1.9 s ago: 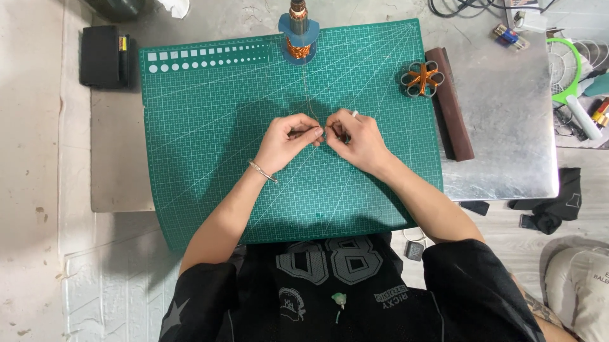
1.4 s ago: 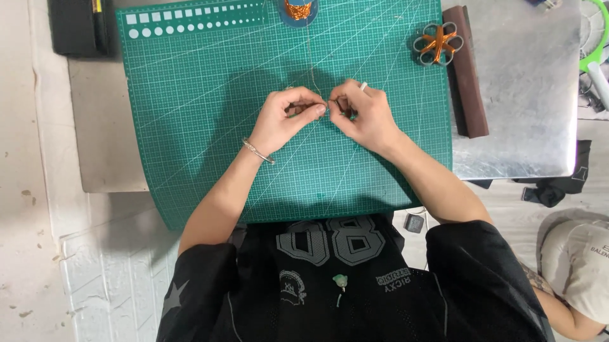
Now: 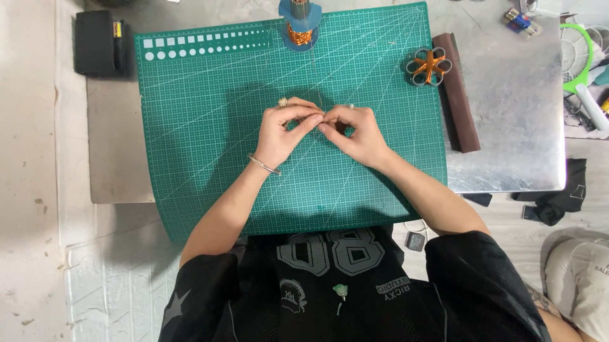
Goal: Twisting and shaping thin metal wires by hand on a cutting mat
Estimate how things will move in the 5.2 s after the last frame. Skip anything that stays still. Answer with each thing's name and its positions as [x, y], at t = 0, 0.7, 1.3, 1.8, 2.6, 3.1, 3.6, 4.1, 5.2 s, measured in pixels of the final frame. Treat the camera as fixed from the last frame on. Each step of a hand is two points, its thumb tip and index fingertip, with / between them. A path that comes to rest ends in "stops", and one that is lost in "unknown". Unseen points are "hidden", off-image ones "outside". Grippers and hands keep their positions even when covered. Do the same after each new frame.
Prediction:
thin metal wire: [318, 108] [317, 110] [320, 114] [318, 111] [318, 111] [316, 114] [316, 115] [317, 114] [302, 96]
left hand: [321, 117]/[324, 114] [318, 119]/[320, 114] [319, 118]/[318, 109] [310, 112]/[315, 110] [311, 110]/[317, 111] [314, 114]/[315, 111] [313, 113]/[313, 117] [318, 118]/[319, 119] [285, 92]/[291, 98]
right hand: [321, 126]/[322, 128] [322, 124]/[320, 122] [325, 123]/[325, 126] [330, 119]/[329, 124] [328, 121]/[325, 119] [331, 122]/[327, 120] [329, 122]/[326, 120] [325, 122]/[322, 126] [365, 94]/[363, 98]

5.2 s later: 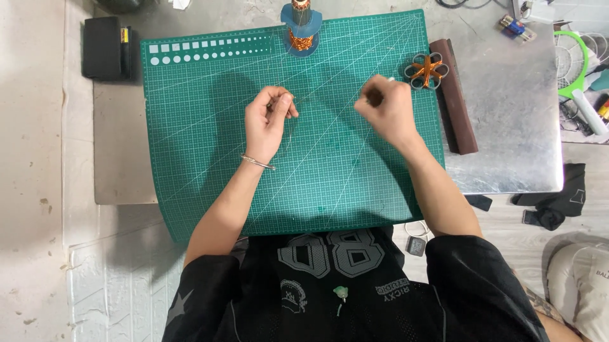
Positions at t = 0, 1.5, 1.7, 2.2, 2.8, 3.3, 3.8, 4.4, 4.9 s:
thin metal wire: [303, 99] [323, 117] [324, 117] [321, 113] [319, 113] [320, 116] [319, 96] [325, 100] [326, 117]
left hand: [287, 95]/[293, 100] [315, 122]/[317, 126] [319, 127]/[322, 130] [317, 121]/[320, 120] [317, 126]/[317, 122] [310, 125]/[309, 127] [265, 98]/[265, 96] [324, 109]/[326, 104] [321, 123]/[324, 124]
right hand: [364, 97]/[363, 101] [334, 123]/[332, 127] [331, 125]/[326, 124] [326, 121]/[321, 124] [322, 116]/[320, 121] [335, 105]/[330, 112] [379, 70]/[377, 77] [330, 108]/[324, 107] [331, 119]/[327, 120]

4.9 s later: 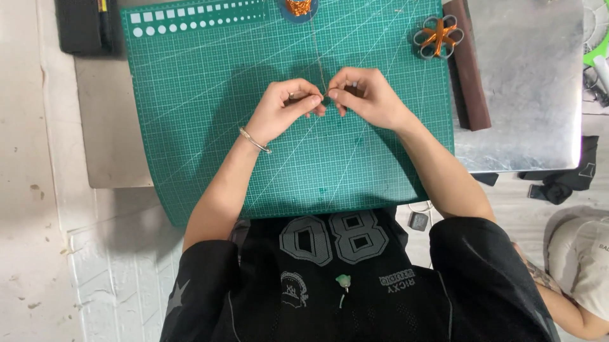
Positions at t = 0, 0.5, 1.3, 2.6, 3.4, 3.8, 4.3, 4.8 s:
thin metal wire: [325, 92] [322, 90] [315, 91] [315, 85] [313, 82] [313, 83] [316, 85] [317, 87]
left hand: [320, 100]/[323, 100] [323, 108]/[326, 111] [319, 96]/[318, 104] [316, 88]/[313, 90] [314, 93]/[319, 84] stops
right hand: [331, 95]/[326, 96] [323, 99]/[331, 105] [324, 109]/[323, 106] [318, 101]/[317, 97] [319, 103]/[318, 107] [322, 101]/[320, 110] [329, 100]/[331, 109] [336, 92]/[336, 99]

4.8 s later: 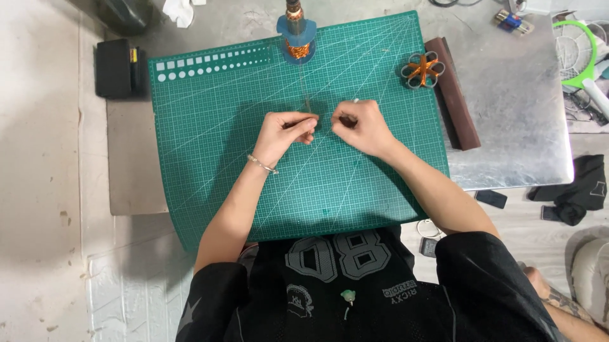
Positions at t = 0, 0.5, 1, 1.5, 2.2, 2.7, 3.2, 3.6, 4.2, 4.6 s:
left hand: [314, 123]/[316, 116] [315, 121]/[316, 117] [313, 123]/[321, 120] [317, 131]/[329, 121] [313, 131]/[324, 122] [319, 124]/[324, 118] [316, 127]/[321, 123] [313, 125]/[323, 120] stops
right hand: [334, 120]/[334, 126] [320, 126]/[321, 133] [318, 131]/[320, 141] [321, 130]/[328, 144] [321, 130]/[326, 143] [321, 127]/[324, 136] [319, 130]/[323, 133] [321, 130]/[322, 137] [320, 131]/[318, 136] [322, 135]/[321, 141]

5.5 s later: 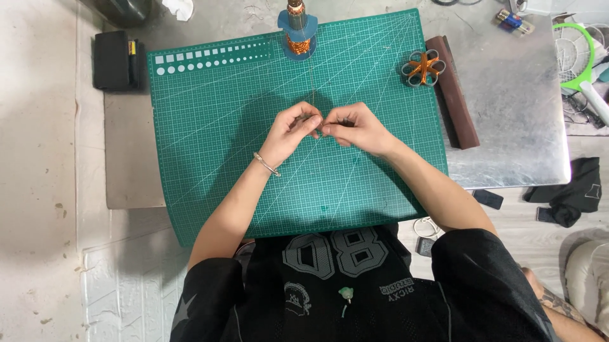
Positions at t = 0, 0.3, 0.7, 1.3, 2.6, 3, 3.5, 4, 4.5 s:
left hand: [319, 118]/[322, 119] [318, 119]/[322, 124] [320, 122]/[322, 123] [318, 132]/[323, 132] [328, 140]/[329, 139] [321, 127]/[323, 123] stops
right hand: [324, 129]/[323, 136] [324, 128]/[325, 136] [323, 129]/[325, 134] [332, 125]/[332, 129] [326, 124]/[322, 126] [326, 125]/[322, 128] [326, 127]/[323, 131] [327, 124]/[324, 125] [330, 119]/[327, 123]

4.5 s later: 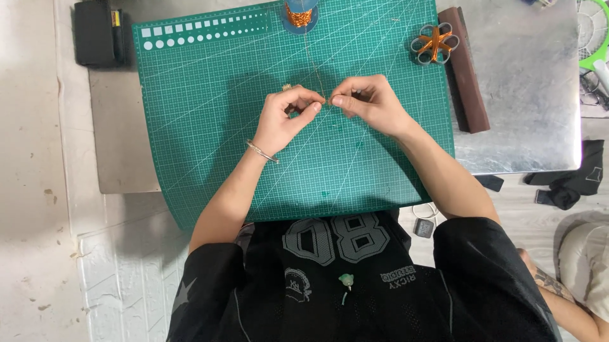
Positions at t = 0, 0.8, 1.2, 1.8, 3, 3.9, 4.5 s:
thin metal wire: [325, 97] [322, 99] [325, 103] [325, 99] [316, 100] [322, 96] [313, 87]
left hand: [319, 104]/[323, 100] [312, 107]/[317, 107] [315, 103]/[320, 103] [320, 105]/[323, 102] [308, 93]/[314, 94] [310, 94]/[316, 90] [314, 95]/[315, 95]
right hand: [332, 100]/[329, 104] [342, 94]/[338, 99] [335, 118]/[330, 121] [330, 116]/[327, 120] [324, 119]/[316, 126] [340, 95]/[339, 101] [335, 93]/[329, 94]

